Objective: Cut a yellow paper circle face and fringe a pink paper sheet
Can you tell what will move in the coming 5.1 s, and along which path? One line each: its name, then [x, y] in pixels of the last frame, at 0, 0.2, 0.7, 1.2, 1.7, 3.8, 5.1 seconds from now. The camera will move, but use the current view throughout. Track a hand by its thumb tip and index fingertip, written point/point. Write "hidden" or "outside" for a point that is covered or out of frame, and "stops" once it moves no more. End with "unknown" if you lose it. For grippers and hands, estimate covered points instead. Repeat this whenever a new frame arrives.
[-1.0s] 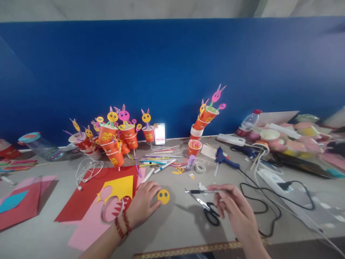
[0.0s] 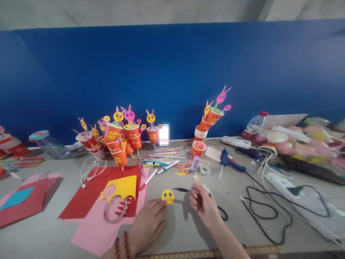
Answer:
black gel pen: [190, 191] [189, 193] [194, 187] [196, 188] [188, 185] [178, 205] [206, 204]
left hand: [163, 223]/[169, 210] [165, 215]/[169, 207] [152, 169]/[156, 171] [153, 167]/[155, 167] [175, 207]/[173, 211] unknown
right hand: [196, 184]/[195, 191] [190, 187]/[187, 191] [186, 183]/[189, 189] [189, 182]/[190, 188] [182, 179]/[175, 179] [167, 206]/[165, 206] [198, 197]/[194, 195]

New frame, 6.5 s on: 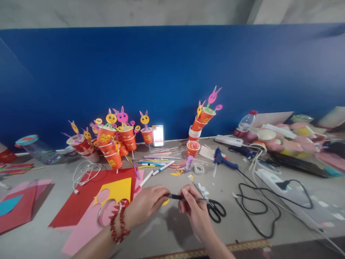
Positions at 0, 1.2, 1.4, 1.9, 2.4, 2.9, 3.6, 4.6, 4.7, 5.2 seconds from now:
black gel pen: [188, 199] [165, 176] [163, 175] [158, 176] [158, 176] [158, 176] [158, 176] [182, 196] [182, 203] [189, 218]
black pen cap: [169, 196] [159, 179] [158, 177] [153, 178] [153, 178] [153, 178] [153, 178] [167, 201] [162, 207] [169, 230]
left hand: [167, 197]/[172, 196] [156, 181]/[156, 183] [154, 178]/[154, 180] [151, 181]/[152, 181] [156, 205]/[161, 206] [158, 208]/[164, 203] [147, 164]/[149, 165] [164, 201]/[167, 200] [166, 208]/[169, 207] [169, 217]/[165, 239]
right hand: [184, 189]/[180, 198] [193, 191]/[188, 183] [203, 199]/[200, 194] [213, 202]/[209, 198] [205, 198]/[201, 196] [192, 193]/[187, 186] [179, 188]/[174, 190] [171, 196]/[170, 197] [170, 196]/[172, 204] [177, 205]/[174, 224]

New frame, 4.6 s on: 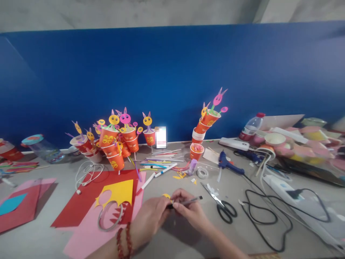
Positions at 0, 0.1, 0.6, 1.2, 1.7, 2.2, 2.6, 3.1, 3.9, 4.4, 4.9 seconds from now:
black gel pen: [185, 202] [185, 209] [193, 227] [215, 199] [188, 195] [178, 191] stops
black pen cap: [169, 206] [164, 213] [172, 239] [160, 186] [158, 175] stops
left hand: [166, 206]/[169, 206] [168, 214]/[171, 213] [172, 225]/[167, 249] [162, 187]/[161, 189] [164, 225]/[169, 218] [169, 232]/[168, 214] stops
right hand: [173, 202]/[173, 203] [173, 202]/[175, 211] [180, 213]/[176, 233] [208, 190]/[198, 195] [176, 196]/[177, 196] [168, 195]/[169, 197] stops

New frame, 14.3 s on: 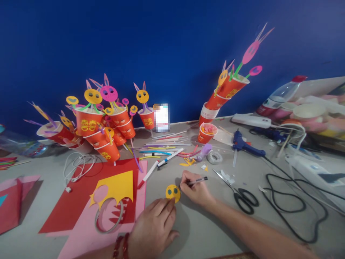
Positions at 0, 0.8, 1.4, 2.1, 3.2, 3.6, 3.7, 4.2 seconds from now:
black gel pen: [194, 182] [193, 181] [192, 181] [194, 180] [195, 180] [203, 177] [202, 177] [205, 178]
black pen cap: [162, 163] [162, 163] [162, 163] [162, 163] [162, 163] [162, 163] [163, 162] [172, 171]
left hand: [181, 235]/[177, 209] [182, 234]/[177, 208] [182, 234]/[177, 209] [181, 236]/[177, 209] [182, 233]/[180, 210] [160, 174]/[160, 173] [162, 169]/[163, 168] [174, 177]/[174, 177]
right hand: [182, 184]/[186, 188] [182, 183]/[185, 187] [182, 183]/[185, 187] [183, 181]/[185, 185] [182, 180]/[181, 180] [188, 178]/[190, 178] [188, 178]/[189, 179] [195, 177]/[193, 177]

